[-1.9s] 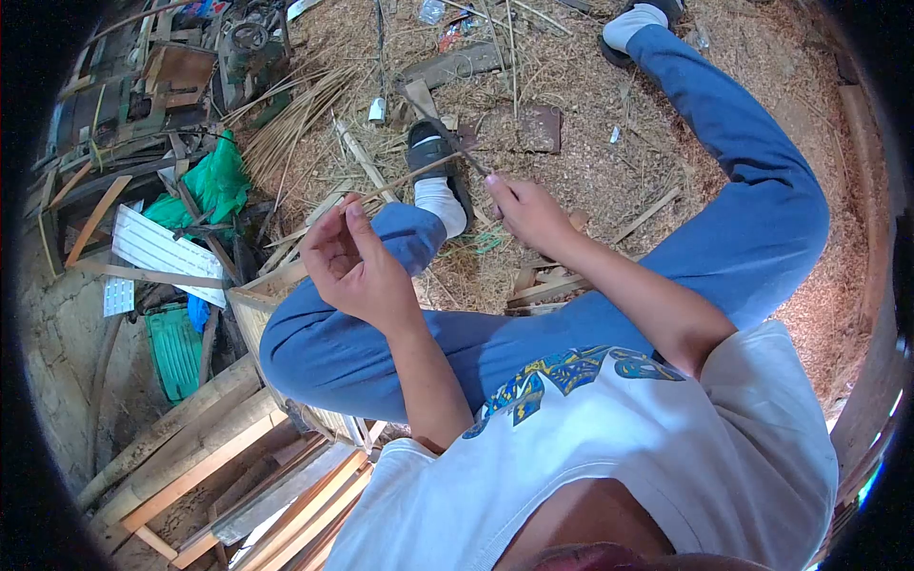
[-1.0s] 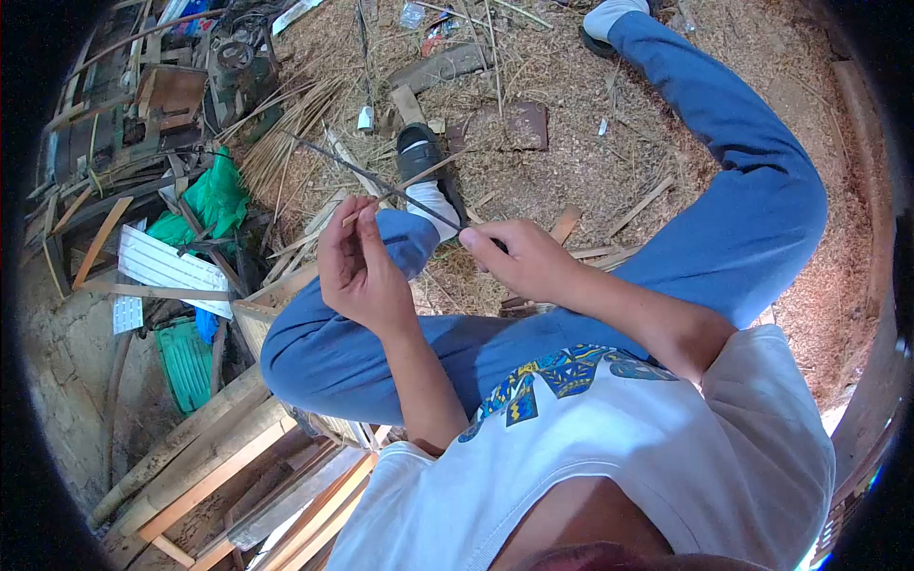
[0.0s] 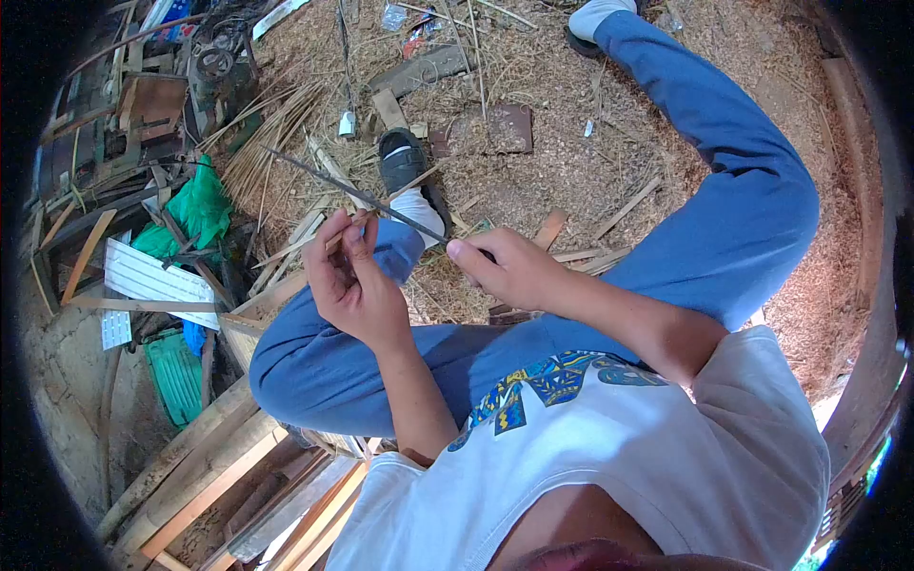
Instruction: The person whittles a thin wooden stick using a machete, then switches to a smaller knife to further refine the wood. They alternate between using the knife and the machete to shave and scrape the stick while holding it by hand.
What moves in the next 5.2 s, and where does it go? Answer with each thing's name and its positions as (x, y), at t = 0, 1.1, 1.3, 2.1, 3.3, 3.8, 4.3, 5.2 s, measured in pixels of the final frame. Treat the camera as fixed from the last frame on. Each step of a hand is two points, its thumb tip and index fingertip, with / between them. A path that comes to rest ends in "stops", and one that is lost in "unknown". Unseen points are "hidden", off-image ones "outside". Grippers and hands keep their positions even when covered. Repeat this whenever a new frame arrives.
machete with black handle: (400, 216) (421, 183) (407, 202) (443, 164) (434, 165) (413, 166) (446, 155) (400, 172)
thin wooden stick: (391, 197) (391, 199) (396, 203) (405, 197) (392, 201) (389, 208) (399, 186) (370, 195)
left hand: (349, 230)/(342, 217) (353, 228)/(347, 218) (367, 231)/(363, 220) (366, 230)/(361, 223) (356, 229)/(353, 220) (355, 233)/(351, 223) (362, 215)/(358, 207) (338, 224)/(331, 214)
right hand: (451, 247)/(480, 277) (458, 220)/(475, 246) (448, 234)/(466, 260) (468, 187)/(490, 222) (466, 189)/(469, 200) (452, 186)/(453, 208) (470, 178)/(481, 188) (443, 201)/(459, 210)

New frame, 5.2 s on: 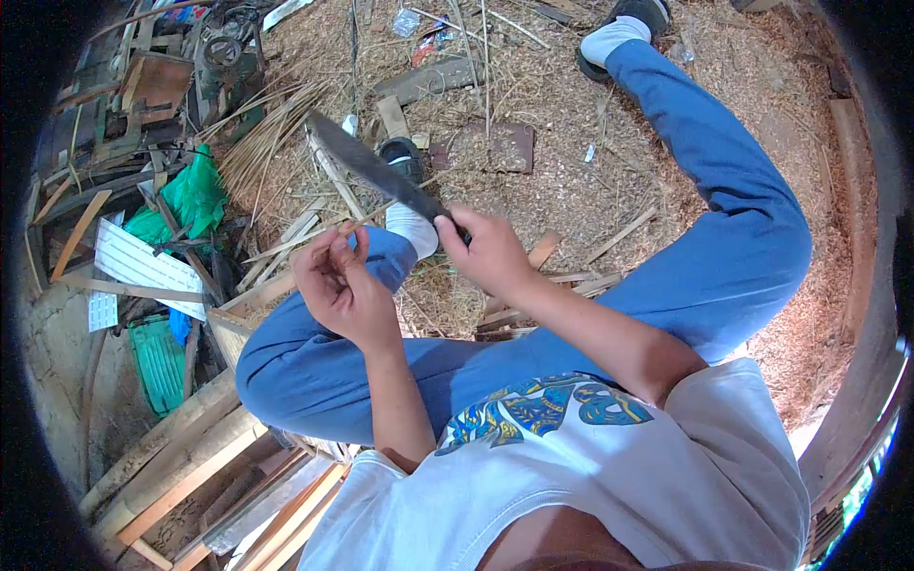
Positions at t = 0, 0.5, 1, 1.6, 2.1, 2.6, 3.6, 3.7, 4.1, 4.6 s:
machete with black handle: (401, 190) (503, 171) (387, 197) (490, 167) (376, 185) (400, 185) (379, 205) (403, 189) (508, 168) (373, 211)
thin wooden stick: (371, 216) (401, 201) (392, 219) (391, 213) (370, 230) (386, 225) (392, 226) (388, 221) (396, 214) (384, 223)
left hand: (338, 243)/(331, 232) (340, 232)/(335, 220) (345, 242)/(342, 232) (338, 238)/(336, 227) (352, 240)/(347, 225) (367, 239)/(353, 234) (366, 250)/(354, 239) (359, 248)/(347, 234) (350, 243)/(340, 233) (348, 251)/(335, 243)
right hand: (442, 223)/(457, 232) (517, 191)/(520, 201) (429, 220)/(443, 221) (505, 188)/(510, 198) (414, 215)/(430, 222) (437, 218)/(448, 221) (423, 243)/(444, 241) (437, 224)/(449, 222) (517, 183)/(522, 191) (416, 244)/(432, 242)

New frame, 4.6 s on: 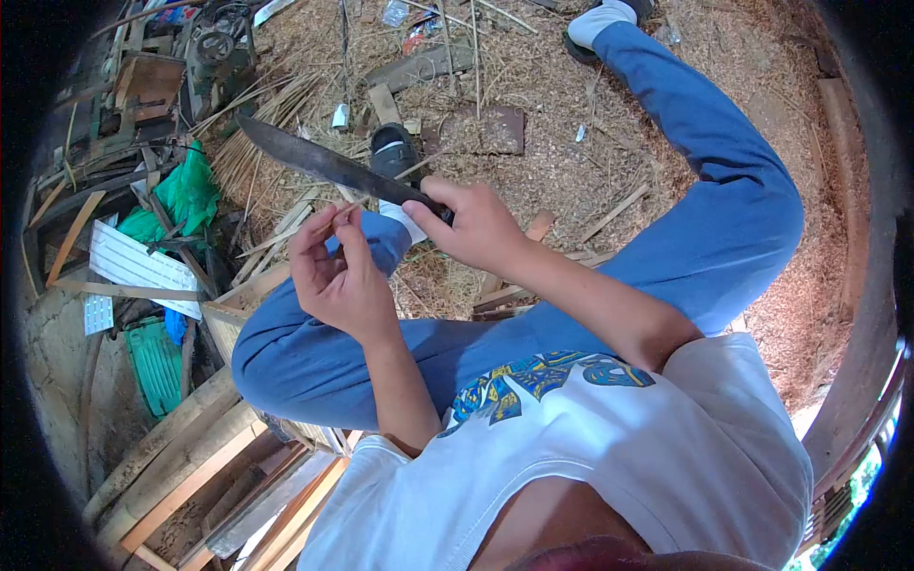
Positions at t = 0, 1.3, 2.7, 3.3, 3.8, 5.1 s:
machete with black handle: (367, 181) (362, 174) (497, 146) (369, 160) (485, 143) (484, 140)
thin wooden stick: (378, 188) (390, 178) (378, 174) (376, 182) (386, 174) (404, 186)
left hand: (343, 216)/(329, 209) (355, 214)/(341, 214) (335, 206)/(320, 204) (344, 215)/(333, 211) (342, 207)/(330, 211) (374, 208)/(375, 197)
right hand: (410, 212)/(426, 211) (408, 205)/(425, 205) (505, 163)/(512, 171) (404, 193)/(424, 196) (496, 161)/(502, 172) (490, 157)/(493, 169)

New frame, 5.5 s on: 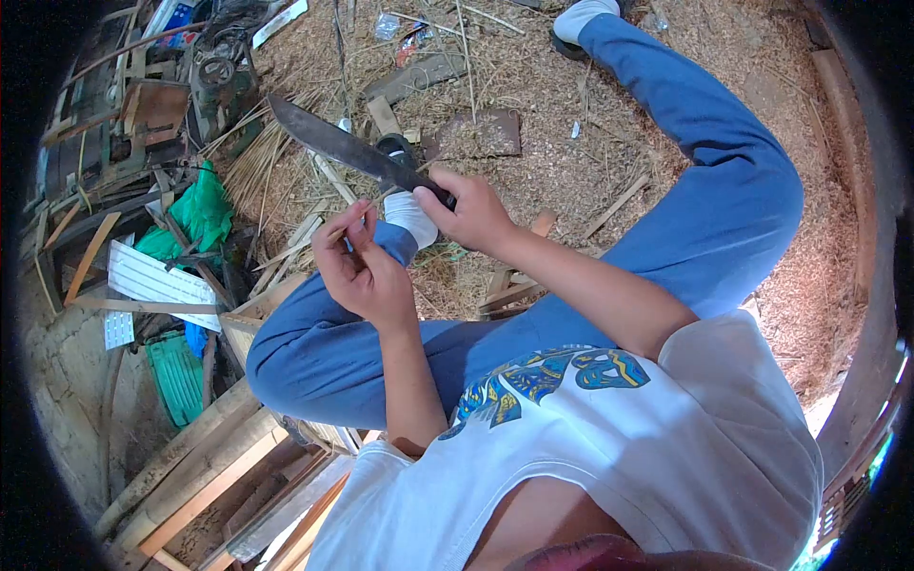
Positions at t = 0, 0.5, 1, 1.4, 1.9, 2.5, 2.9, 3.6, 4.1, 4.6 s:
machete with black handle: (384, 167) (479, 148) (434, 132) (394, 163) (473, 145) (473, 145) (471, 144) (422, 154) (487, 146) (465, 153)
thin wooden stick: (383, 196) (380, 184) (375, 192) (374, 192) (374, 189) (380, 190) (378, 191) (372, 199) (370, 190) (362, 196)
left hand: (353, 221)/(352, 213) (338, 217)/(334, 210) (335, 223)/(332, 213) (340, 228)/(332, 216) (331, 220)/(328, 215) (343, 218)/(336, 210) (343, 217)/(333, 211) (343, 220)/(339, 214) (340, 215)/(331, 210) (330, 232)/(315, 219)
right hand: (419, 193)/(429, 192) (491, 166)/(498, 176) (450, 151)/(460, 159) (422, 183)/(431, 180) (485, 163)/(492, 169) (485, 163)/(493, 173) (484, 164)/(492, 173) (445, 176)/(456, 177) (494, 166)/(504, 172) (479, 174)/(488, 175)

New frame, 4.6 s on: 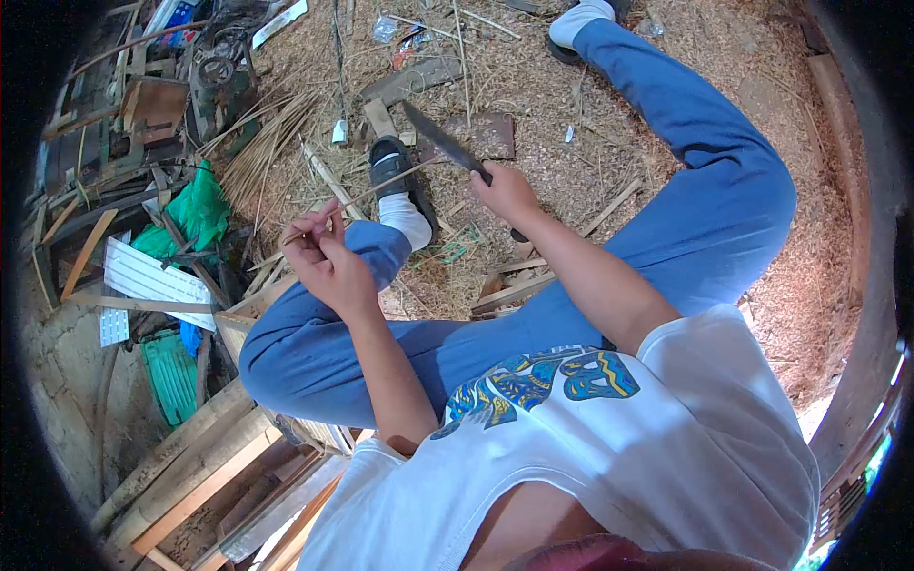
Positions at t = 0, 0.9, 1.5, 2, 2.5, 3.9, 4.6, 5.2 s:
machete with black handle: (460, 156) (472, 147) (486, 156) (477, 126) (631, 262) hidden hidden hidden
thin wooden stick: (357, 197) (362, 185) (330, 215) (243, 352) outside hidden hidden hidden
left hand: (325, 232)/(311, 219) (322, 211)/(315, 208) (311, 224)/(314, 217) (221, 352)/(208, 332) (245, 569)/(219, 566) unknown
right hand: (473, 177)/(482, 178) (485, 165)/(491, 175) (495, 173)/(505, 186) (476, 157)/(491, 143) (617, 358)/(640, 285) unknown

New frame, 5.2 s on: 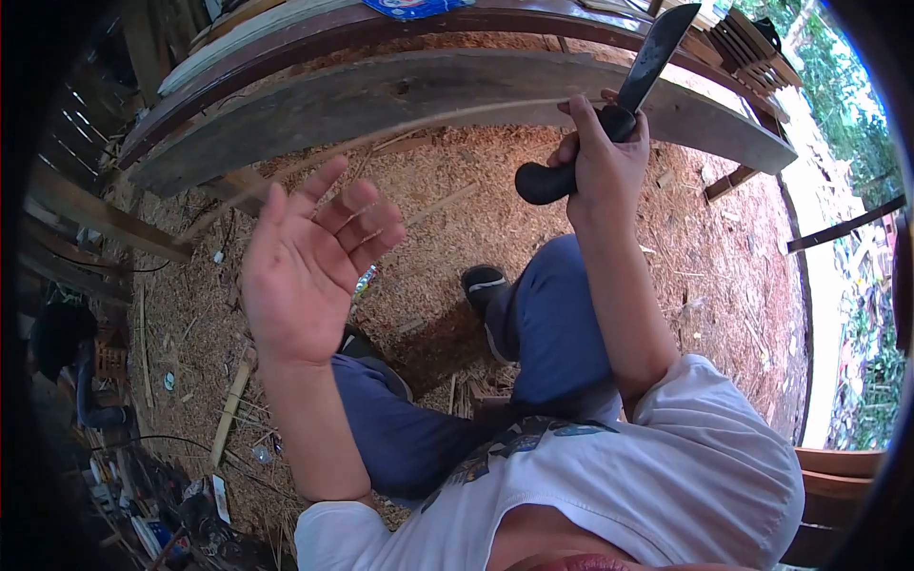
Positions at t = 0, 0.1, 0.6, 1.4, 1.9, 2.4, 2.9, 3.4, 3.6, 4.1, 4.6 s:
machete with black handle: (633, 93) (645, 91) (609, 112) (678, 180) (626, 130) (594, 72) (573, 70) (576, 67) (591, 65) (582, 69) (583, 68)
thin wooden stick: (374, 134) (398, 140) (393, 215) (426, 252) (472, 98) (474, 97) (465, 96) (462, 89) (463, 91) (466, 93) (465, 101)
left hand: (276, 183)/(342, 166) (329, 198)/(397, 198) (435, 189)/(431, 176) (505, 207)/(485, 211) (515, 82)/(502, 87) (507, 88)/(495, 92) (502, 84)/(487, 98) (499, 78)/(484, 86) (504, 80)/(487, 83) (506, 79)/(492, 84) (509, 82)/(493, 90)
right hand: (580, 97)/(605, 95) (584, 103)/(611, 99) (555, 138)/(568, 139) (670, 234)/(661, 227) (633, 165)/(621, 182) (603, 97)/(590, 111) (584, 93)/(576, 108) (587, 91)/(580, 106) stops

